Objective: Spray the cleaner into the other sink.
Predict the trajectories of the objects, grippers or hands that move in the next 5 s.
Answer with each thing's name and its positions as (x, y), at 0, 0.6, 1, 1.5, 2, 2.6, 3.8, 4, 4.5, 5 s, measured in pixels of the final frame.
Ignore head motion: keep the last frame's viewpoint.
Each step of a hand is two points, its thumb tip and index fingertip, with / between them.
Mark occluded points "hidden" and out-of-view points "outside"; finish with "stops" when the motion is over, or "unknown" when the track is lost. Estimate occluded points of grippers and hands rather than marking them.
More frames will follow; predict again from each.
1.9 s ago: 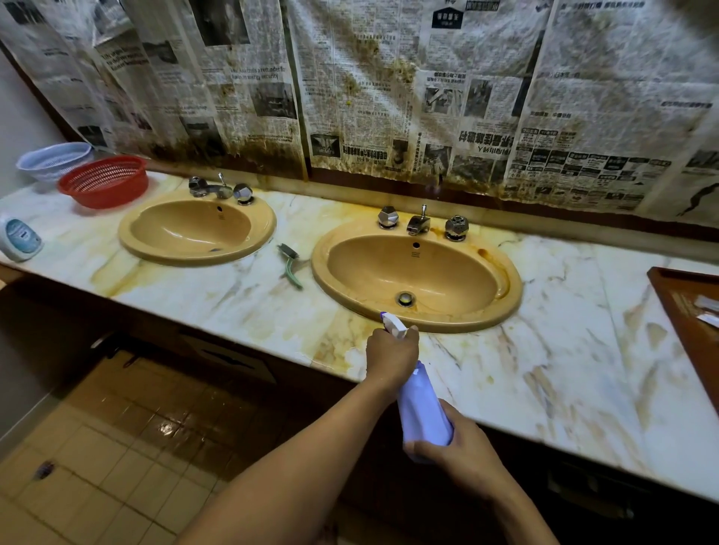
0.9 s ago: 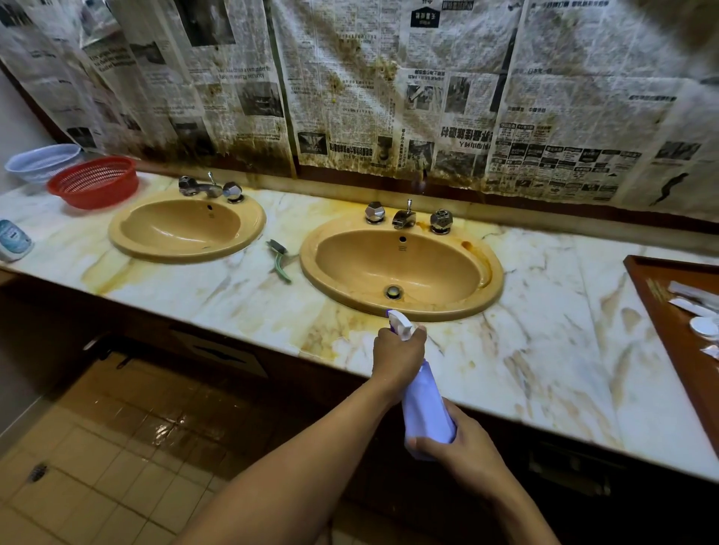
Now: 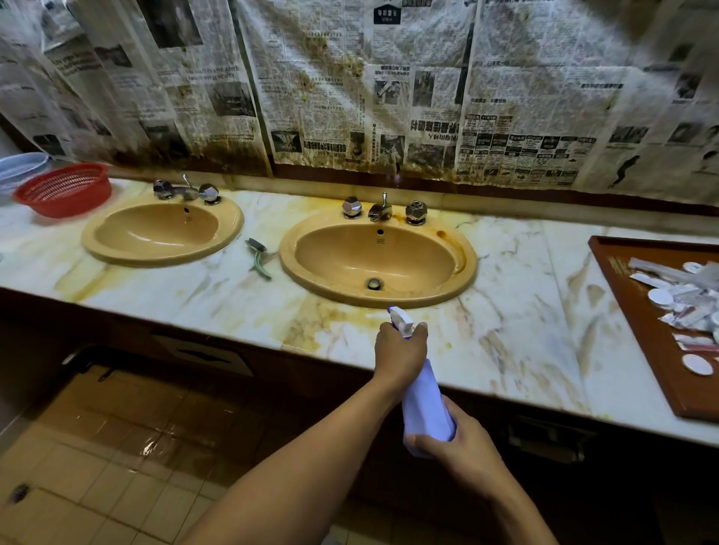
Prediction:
purple spray bottle: (422, 397) (426, 394) (430, 394) (434, 395) (416, 390) (415, 385) (453, 398) (458, 397) (462, 398) (467, 397)
left hand: (420, 324)/(408, 335) (423, 322)/(412, 334) (428, 325)/(419, 335) (432, 326)/(425, 335) (404, 317)/(390, 329) (408, 314)/(397, 327) (455, 333)/(445, 342) (473, 325)/(449, 339) (480, 326)/(453, 339) (475, 328)/(457, 336)
right hand: (409, 436)/(425, 391) (412, 431)/(429, 388) (419, 436)/(437, 387) (418, 434)/(447, 387) (406, 426)/(423, 374) (407, 426)/(421, 376) (439, 435)/(461, 393) (441, 431)/(464, 393) (450, 433)/(468, 394) (453, 430)/(475, 393)

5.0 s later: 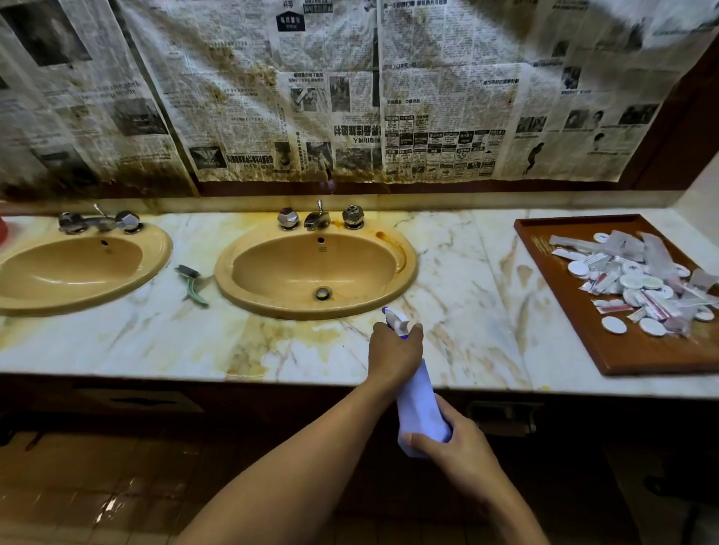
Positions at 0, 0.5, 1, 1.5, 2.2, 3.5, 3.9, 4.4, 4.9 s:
purple spray bottle: (416, 397) (424, 397) (433, 395) (433, 393) (438, 387) (421, 372) (421, 372) (411, 362) (397, 346)
left hand: (416, 326)/(401, 337) (426, 326)/(415, 338) (435, 327)/(424, 338) (435, 321)/(420, 332) (436, 316)/(426, 328) (430, 303)/(422, 317) (435, 303)/(426, 318) (428, 292)/(418, 309) (412, 291)/(407, 303)
right hand: (403, 435)/(424, 391) (413, 435)/(430, 390) (419, 434)/(440, 391) (418, 428)/(439, 388) (424, 423)/(444, 382) (402, 397)/(436, 368) (402, 398)/(437, 368) (389, 381)/(428, 360) (372, 364)/(412, 346)

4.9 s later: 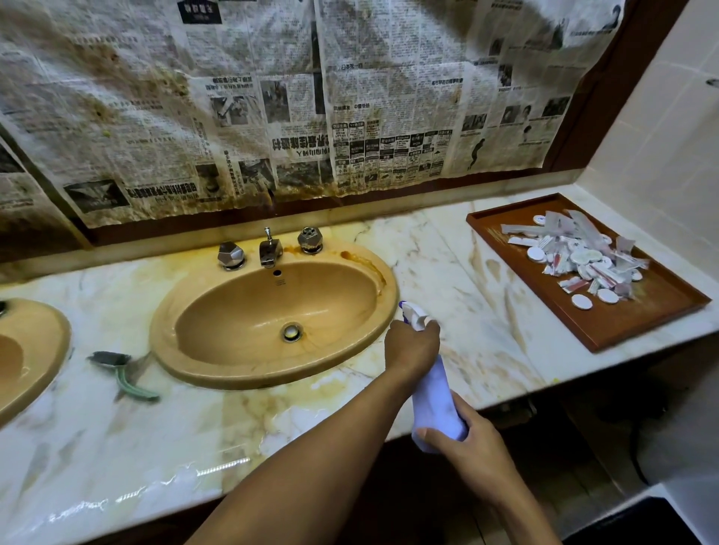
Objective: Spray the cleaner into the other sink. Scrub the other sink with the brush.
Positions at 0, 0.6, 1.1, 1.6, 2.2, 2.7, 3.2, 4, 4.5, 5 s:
purple spray bottle: (433, 392) (451, 352) (452, 340) (445, 336) (430, 332) (427, 334) (387, 331) (156, 388) (66, 451) (71, 443)
green scrub brush: (120, 374) (120, 374) (120, 374) (120, 374) (120, 374) (120, 374) (120, 374) (120, 374) (120, 374) (166, 368)
left hand: (429, 325)/(423, 338) (441, 288)/(430, 306) (439, 275)/(423, 294) (430, 273)/(413, 290) (409, 272)/(402, 285) (408, 274)/(403, 286) (364, 269)/(363, 278) (145, 330)/(114, 329) (43, 408)/outside (78, 409)/(7, 460)
right hand: (420, 426)/(444, 385) (446, 386)/(452, 353) (451, 371)/(454, 338) (447, 372)/(452, 346) (432, 370)/(434, 339) (427, 372)/(427, 337) (389, 372)/(387, 331) (236, 391)/(236, 355) (135, 391)/(142, 372) (179, 368)/(182, 373)

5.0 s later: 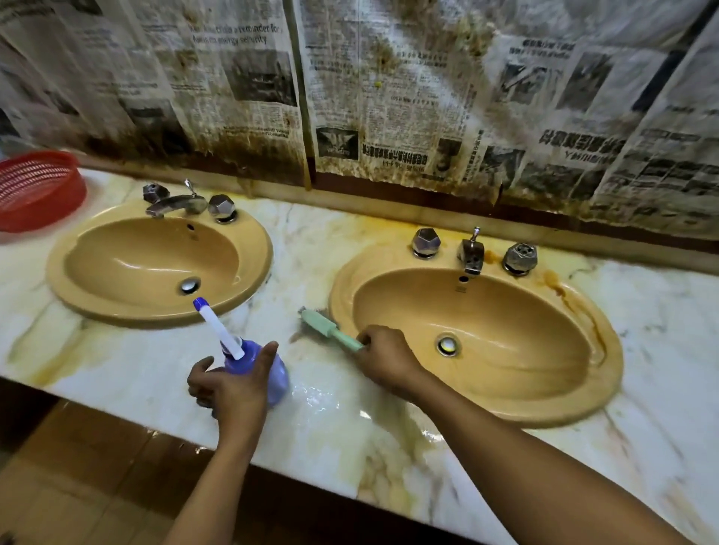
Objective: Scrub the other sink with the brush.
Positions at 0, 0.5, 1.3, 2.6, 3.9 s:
purple spray bottle: (255, 366) (266, 345) (237, 336) stops
green scrub brush: (339, 335) (469, 354) (480, 359) (460, 365) (413, 354)
left hand: (274, 347)/(216, 361) (306, 351)/(269, 392) (325, 308)/(316, 292) (323, 293)/(316, 272) (325, 290)/(316, 272)
right hand: (358, 349)/(359, 354) (497, 378)/(475, 358) (493, 360)/(489, 359) (465, 356)/(457, 350) (417, 346)/(410, 347)

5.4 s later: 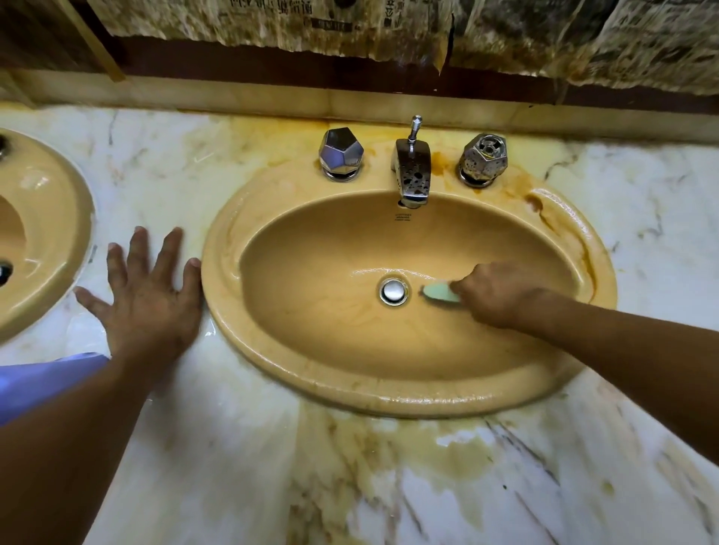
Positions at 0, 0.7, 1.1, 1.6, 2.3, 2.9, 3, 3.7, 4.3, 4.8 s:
green scrub brush: (455, 294) (436, 302) (502, 332) (524, 347) (497, 330) (455, 277) (448, 314) (464, 271) (479, 252) (535, 250)
right hand: (467, 302)/(459, 297) (437, 300)/(430, 296) (500, 327)/(511, 327) (545, 342)/(560, 346) (514, 333)/(501, 333) (465, 282)/(449, 267) (458, 315)/(442, 309) (474, 263)/(451, 249) (496, 247)/(471, 233) (562, 260)/(554, 264)

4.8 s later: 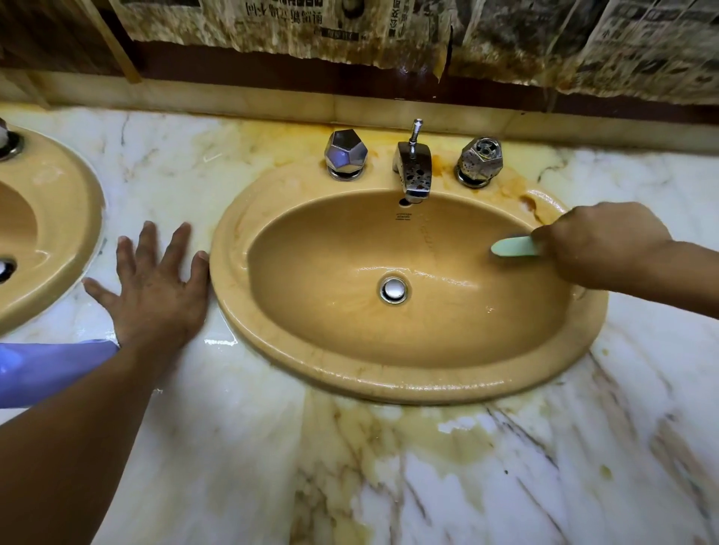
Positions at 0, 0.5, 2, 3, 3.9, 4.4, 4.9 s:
green scrub brush: (530, 245) (466, 252) (394, 243) (376, 208) (369, 272) (344, 299) (313, 270)
right hand: (556, 253)/(549, 258) (487, 262)/(470, 246) (402, 246)/(397, 227) (389, 220)/(381, 191) (379, 274)/(370, 263) (350, 295)/(341, 293) (320, 268)/(313, 261)

